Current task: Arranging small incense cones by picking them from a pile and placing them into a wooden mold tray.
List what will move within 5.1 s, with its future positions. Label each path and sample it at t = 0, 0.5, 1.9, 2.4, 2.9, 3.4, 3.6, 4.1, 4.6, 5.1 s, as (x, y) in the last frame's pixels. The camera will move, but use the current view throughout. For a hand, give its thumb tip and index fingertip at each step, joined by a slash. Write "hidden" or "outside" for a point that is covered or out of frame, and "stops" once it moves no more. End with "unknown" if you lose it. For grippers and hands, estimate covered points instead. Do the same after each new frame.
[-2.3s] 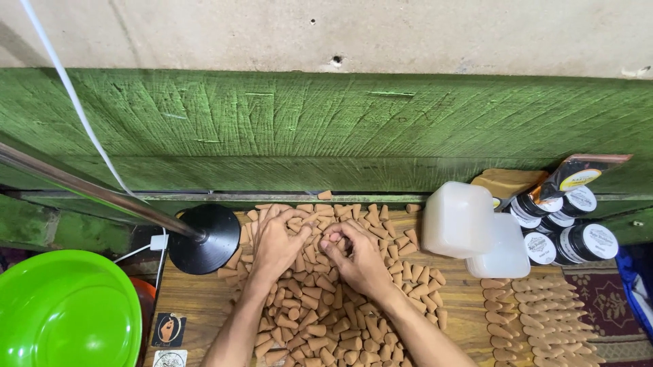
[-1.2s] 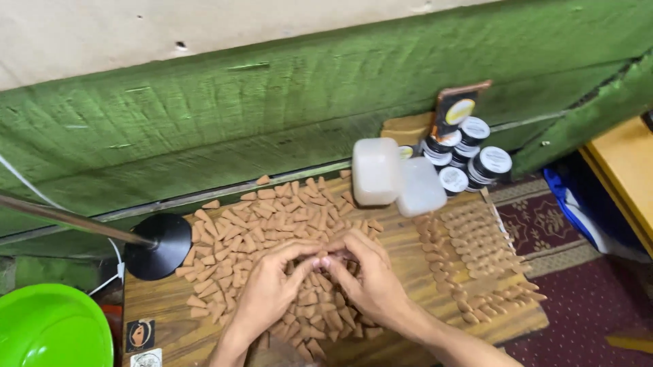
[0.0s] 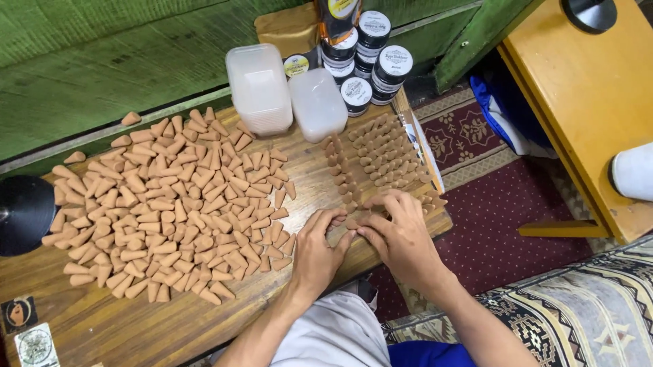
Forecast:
pile of brown incense cones: (171, 207) (171, 207) (171, 207) (171, 207) (171, 207) (163, 200) (161, 201) (159, 204) (176, 209) (176, 209)
left hand: (353, 234)/(347, 216) (353, 227)/(351, 220) (354, 226)/(349, 220) (348, 230)/(342, 226) (249, 219)/(235, 200) (244, 228)/(227, 182) (242, 222)/(227, 181) (196, 211)/(186, 176) (187, 215)/(187, 199) (163, 205)/(171, 202)
right hand: (358, 227)/(363, 227) (357, 219)/(362, 219) (363, 217)/(364, 211) (351, 220)/(351, 212) (253, 209)/(250, 207) (243, 184)/(234, 176) (239, 191)/(230, 180) (241, 193)/(240, 184) (229, 209)/(234, 194) (250, 206)/(248, 199)

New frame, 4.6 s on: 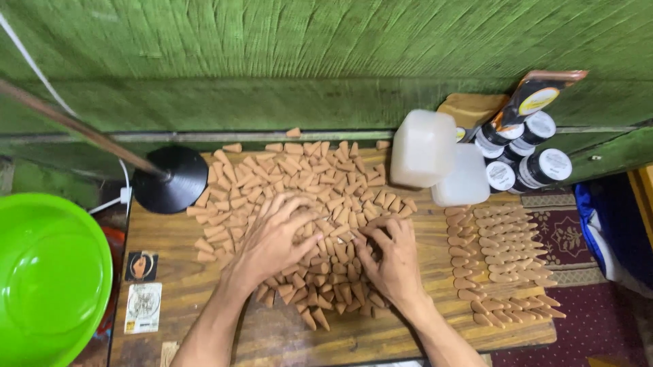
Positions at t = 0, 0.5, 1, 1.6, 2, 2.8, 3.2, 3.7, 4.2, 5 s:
brown incense cone: hidden (360, 234) (362, 230) (384, 261) (443, 307) (488, 314) (485, 314) (484, 310) (486, 312) (488, 312)
left hand: (322, 237)/(320, 219) (303, 218)/(308, 217) (309, 212)/(313, 211) (383, 272)/(387, 257) (443, 314)/(443, 302) (479, 325)/(480, 309) (475, 323)/(475, 307) (474, 320)/(472, 303) stops
right hand: (355, 243)/(361, 230) (365, 244)/(364, 236) (373, 236)/(367, 229) (385, 269)/(383, 258) (450, 318)/(449, 307) (495, 327)/(492, 319) (485, 319)/(489, 313) (485, 318)/(490, 311) (484, 324)/(497, 310) (496, 323)/(506, 319)

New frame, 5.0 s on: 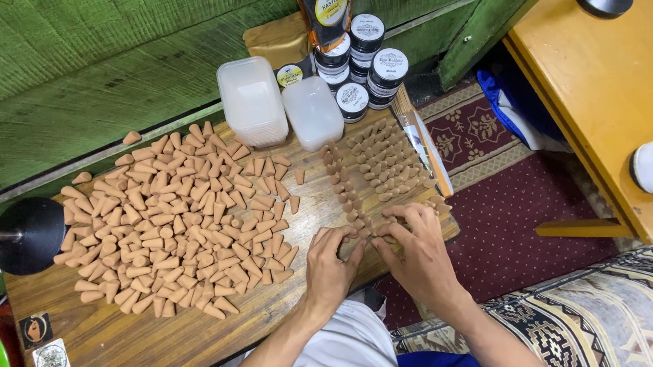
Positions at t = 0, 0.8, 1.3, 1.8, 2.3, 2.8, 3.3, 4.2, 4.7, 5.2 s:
left hand: (363, 245)/(356, 231) (363, 245)/(355, 230) (332, 260)/(323, 248) (182, 270)/(163, 251) (168, 275)/(163, 261) (129, 235)/(124, 230) (152, 186)/(151, 182) (130, 191)/(127, 173) (127, 193)/(116, 177) (116, 192)/(110, 170)
right hand: (373, 241)/(381, 233) (375, 233)/(380, 234) (351, 248)/(352, 236) (223, 268)/(225, 257) (183, 231)/(178, 210) (201, 203)/(197, 198) (175, 185)/(174, 180) (168, 182)/(161, 173) (185, 186)/(177, 172) (188, 191)/(180, 179)

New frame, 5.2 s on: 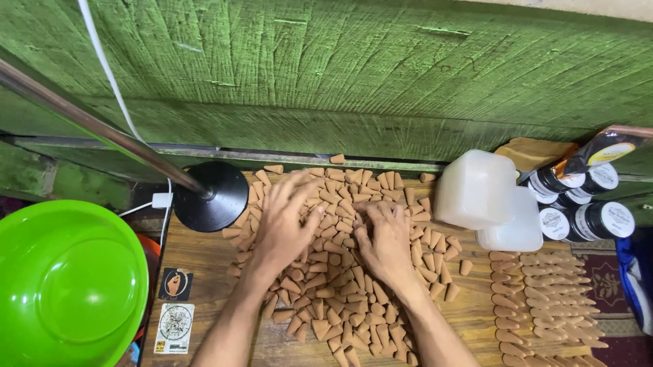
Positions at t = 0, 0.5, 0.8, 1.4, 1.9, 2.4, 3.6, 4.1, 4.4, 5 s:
brown incense cone: hidden (342, 212) (361, 218) (474, 364) outside outside outside outside outside hidden
left hand: (319, 206)/(322, 185) (331, 200)/(330, 194) (355, 223)/(360, 215) outside/(472, 354) outside outside outside outside outside (449, 364)/(443, 346)
right hand: (360, 228)/(356, 213) (347, 223)/(346, 210) (364, 225)/(364, 217) outside outside outside outside outside outside outside

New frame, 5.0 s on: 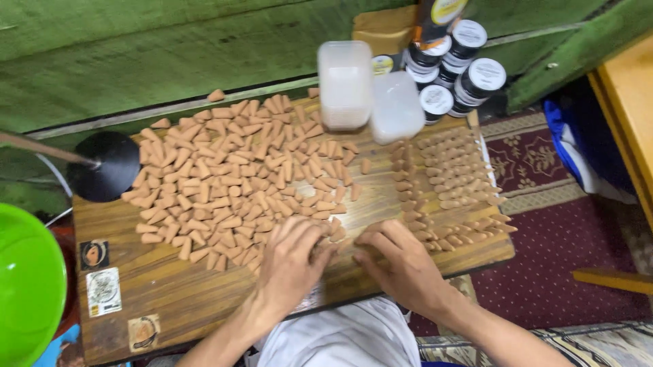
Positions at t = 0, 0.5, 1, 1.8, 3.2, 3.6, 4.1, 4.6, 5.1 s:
pile of brown incense cones: (243, 181) (246, 183) (251, 181) (253, 185) (241, 179) (251, 178) (249, 170) (247, 164) (241, 162)
left hand: (336, 244)/(329, 230) (275, 293)/(251, 225) (263, 260)/(249, 210) (229, 291)/(148, 220) (265, 284)/(211, 207) (295, 263)/(251, 201) (281, 219)/(253, 163) (265, 181)/(253, 146) (326, 233)/(307, 180)
right hand: (356, 255)/(358, 243) (300, 246)/(300, 235) (288, 227)/(287, 210) (280, 209)/(276, 199) (280, 212)/(276, 201) (319, 246)/(317, 240) (284, 195)/(278, 192) (276, 161)/(267, 158) (348, 167)/(341, 166)

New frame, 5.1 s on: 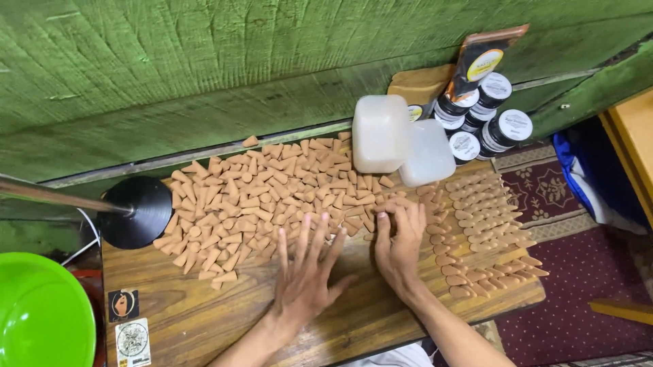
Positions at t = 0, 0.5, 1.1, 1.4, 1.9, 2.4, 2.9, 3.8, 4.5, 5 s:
brown incense cone: (408, 206) (408, 206) (408, 206) (420, 210) (465, 235) (459, 241) (457, 245) hidden hidden hidden
left hand: (361, 279)/(343, 227) (340, 238)/(330, 208) (362, 239)/(350, 210) (415, 209)/(402, 200) (429, 210)/(413, 190) (428, 215)/(417, 198) (425, 217)/(419, 202) (433, 239)/(428, 224) (466, 324)/(455, 306) (440, 300)/(440, 297)
right hand: (383, 213)/(375, 211) (372, 207)/(364, 206) (369, 220)/(362, 219) (442, 209)/(440, 202) (504, 236)/(504, 223) (501, 242)/(500, 229) (502, 245)/(502, 233) (534, 281)/(546, 271) (496, 317)/(501, 311) (497, 322)/(504, 323)

